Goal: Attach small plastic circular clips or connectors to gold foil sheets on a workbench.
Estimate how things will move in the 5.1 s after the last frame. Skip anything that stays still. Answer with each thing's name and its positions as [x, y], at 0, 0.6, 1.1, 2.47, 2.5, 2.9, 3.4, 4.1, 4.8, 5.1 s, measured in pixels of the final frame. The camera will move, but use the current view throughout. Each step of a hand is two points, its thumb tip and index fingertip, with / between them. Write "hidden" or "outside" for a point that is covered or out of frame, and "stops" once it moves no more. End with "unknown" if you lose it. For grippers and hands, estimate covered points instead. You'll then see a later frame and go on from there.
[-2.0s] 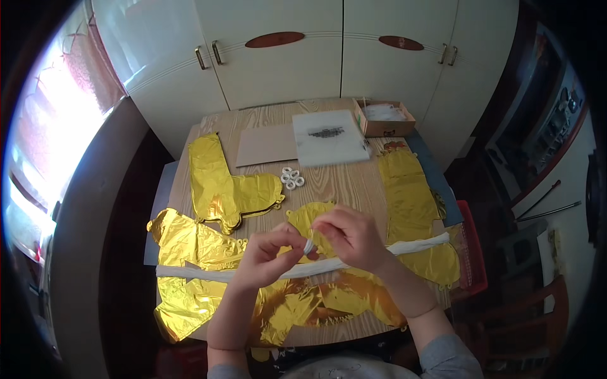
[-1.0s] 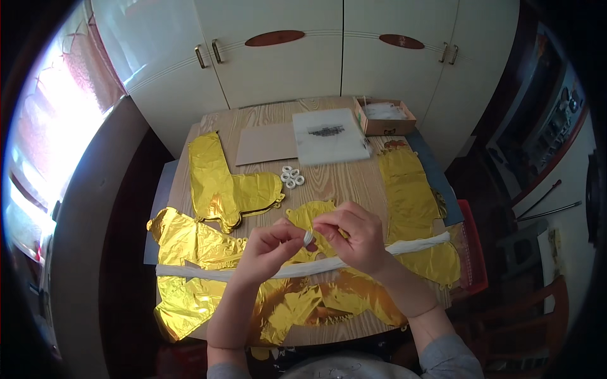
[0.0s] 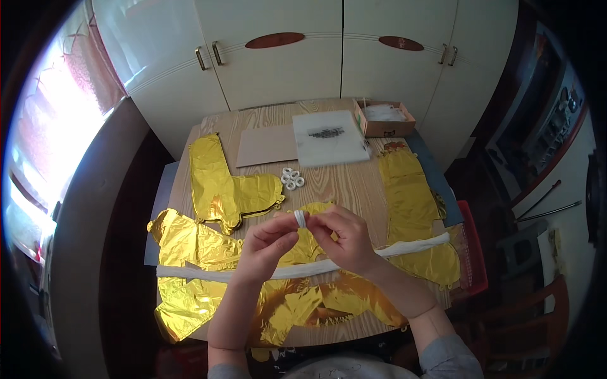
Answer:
white ribbon coil: [301, 219] [309, 229] [306, 230] [309, 172] [308, 172] [307, 174] stops
left hand: [294, 235]/[303, 217] [302, 236]/[312, 230] [305, 234]/[298, 221] [261, 204]/[266, 202] [261, 204]/[265, 202] [261, 205]/[265, 202] [261, 203]/[265, 200] [262, 202]/[265, 200] [261, 201]/[264, 200] [275, 208]/[276, 206]
right hand: [313, 226]/[311, 223] [321, 233]/[312, 220] [316, 229]/[312, 226] [313, 170]/[315, 167] [312, 171]/[314, 167] [310, 173]/[313, 170] [310, 171]/[310, 169] [310, 174]/[310, 172] [307, 173]/[303, 172] [317, 214]/[314, 212]

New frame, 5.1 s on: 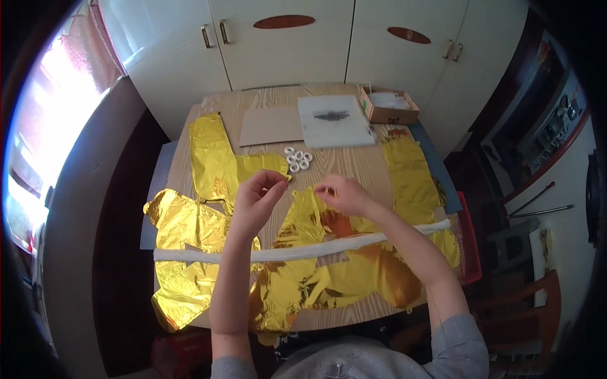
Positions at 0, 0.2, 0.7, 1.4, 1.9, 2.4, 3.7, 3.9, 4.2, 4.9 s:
white ribbon coil: hidden hidden hidden [326, 218] hidden hidden [305, 193] [316, 207] [322, 208] [311, 182]
left hand: [284, 184]/[284, 182] [305, 206]/[304, 202] [305, 237]/[303, 233] [325, 223]/[323, 221] [260, 182]/[270, 178] [289, 201]/[293, 196] [307, 198]/[314, 201] [308, 211]/[321, 204] [311, 204]/[319, 202] [314, 193]/[322, 188]
right hand: [322, 194]/[318, 191] [332, 236]/[329, 233] [321, 242]/[321, 239] [332, 224]/[335, 224] [332, 206]/[327, 221] [320, 207]/[318, 204] [317, 215]/[313, 216] [333, 193]/[327, 196] [333, 198]/[329, 200] [323, 209]/[321, 208]

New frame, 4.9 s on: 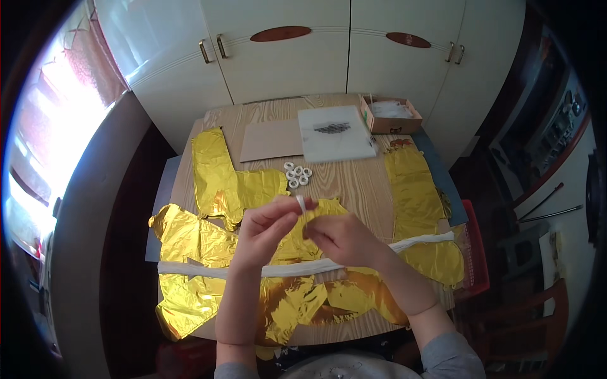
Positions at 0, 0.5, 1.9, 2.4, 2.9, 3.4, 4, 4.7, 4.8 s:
white ribbon coil: [301, 204] [317, 224] [302, 201] [304, 214] [310, 200] [309, 199] [322, 209] [319, 227] [316, 230]
left hand: [303, 216]/[311, 211] [307, 228]/[316, 223] [298, 213]/[306, 204] [298, 223]/[306, 216] [301, 216]/[310, 199] [305, 218]/[311, 195] [311, 228]/[320, 207] [319, 236]/[314, 220] [318, 237]/[307, 215]
right hand: [314, 230]/[313, 230] [324, 212]/[321, 214] [313, 223]/[314, 219] [312, 216]/[313, 210] [318, 211]/[323, 210] [321, 216]/[323, 206] [322, 218]/[323, 201] [326, 227]/[318, 215] [324, 227]/[316, 214]

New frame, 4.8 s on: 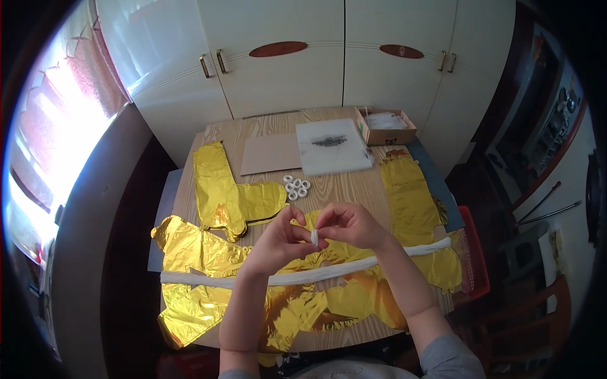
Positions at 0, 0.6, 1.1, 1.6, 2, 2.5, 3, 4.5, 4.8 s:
white ribbon coil: [314, 237] [311, 229] [296, 173] stops
left hand: [317, 245]/[306, 225] [310, 232]/[298, 219] [251, 200]/[248, 199] [240, 200]/[237, 199] [239, 200]/[235, 199] [282, 212]/[283, 211] [284, 212]/[287, 213] [271, 214]/[268, 211] [261, 220]/[268, 213]
right hand: [322, 235]/[315, 224] [319, 230]/[319, 225] [299, 173]/[301, 171] [304, 173]/[299, 173] [306, 177]/[296, 174] [319, 264]/[320, 261] [320, 268]/[320, 265] [340, 243]/[333, 249] [316, 253]/[313, 252]

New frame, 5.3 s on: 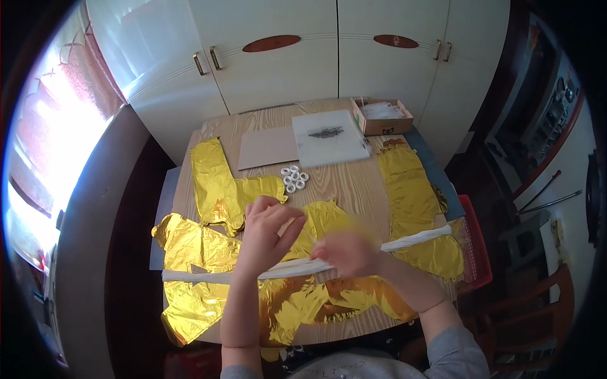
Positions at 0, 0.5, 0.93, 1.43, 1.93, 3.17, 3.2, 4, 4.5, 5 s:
white ribbon coil: hidden hidden [312, 214] [312, 241] [314, 218] [327, 237] [326, 236] [325, 211] [335, 225] [323, 210]
left hand: [295, 219]/[296, 219] [297, 244]/[304, 244] [306, 226]/[309, 230] [310, 239]/[315, 237] [305, 224]/[313, 219] [311, 238]/[320, 235] [311, 243]/[322, 241] [313, 226]/[319, 214] [326, 236]/[327, 229] [314, 220]/[322, 209]
right hand: [316, 257]/[315, 256] [319, 243]/[315, 242] [314, 250]/[313, 250] [326, 231]/[326, 233] [327, 237]/[328, 239] [328, 228]/[331, 226] [328, 225]/[331, 222] [328, 227]/[333, 223] [333, 223]/[339, 218] [329, 217]/[327, 212]

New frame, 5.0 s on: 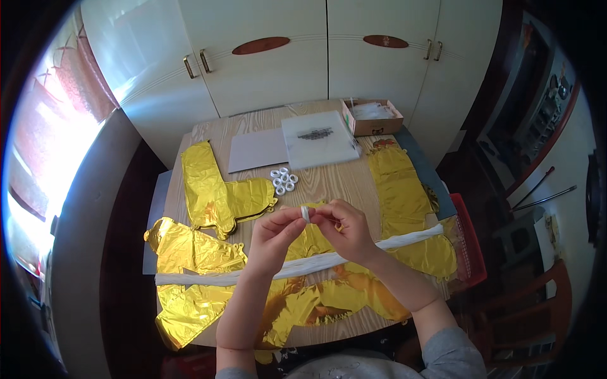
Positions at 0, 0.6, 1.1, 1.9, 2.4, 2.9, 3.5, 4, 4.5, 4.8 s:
white ribbon coil: [305, 213] [312, 212] [314, 227] [303, 229] [283, 169] [281, 172] stops
left hand: [302, 222]/[310, 211] [312, 224]/[313, 211] [317, 232]/[318, 231] [307, 233]/[300, 225] [237, 193]/[235, 191] [222, 196]/[219, 193] [231, 197]/[230, 195] [257, 202]/[257, 202] [265, 204]/[265, 204] [267, 205]/[266, 206]
right hand: [317, 219]/[315, 214] [320, 218]/[325, 218] [317, 221]/[326, 213] [313, 232]/[308, 222] [287, 167]/[288, 166] [285, 171]/[285, 170] [295, 234]/[294, 231] [316, 254]/[319, 252] [322, 254]/[322, 252] [323, 258]/[324, 255]

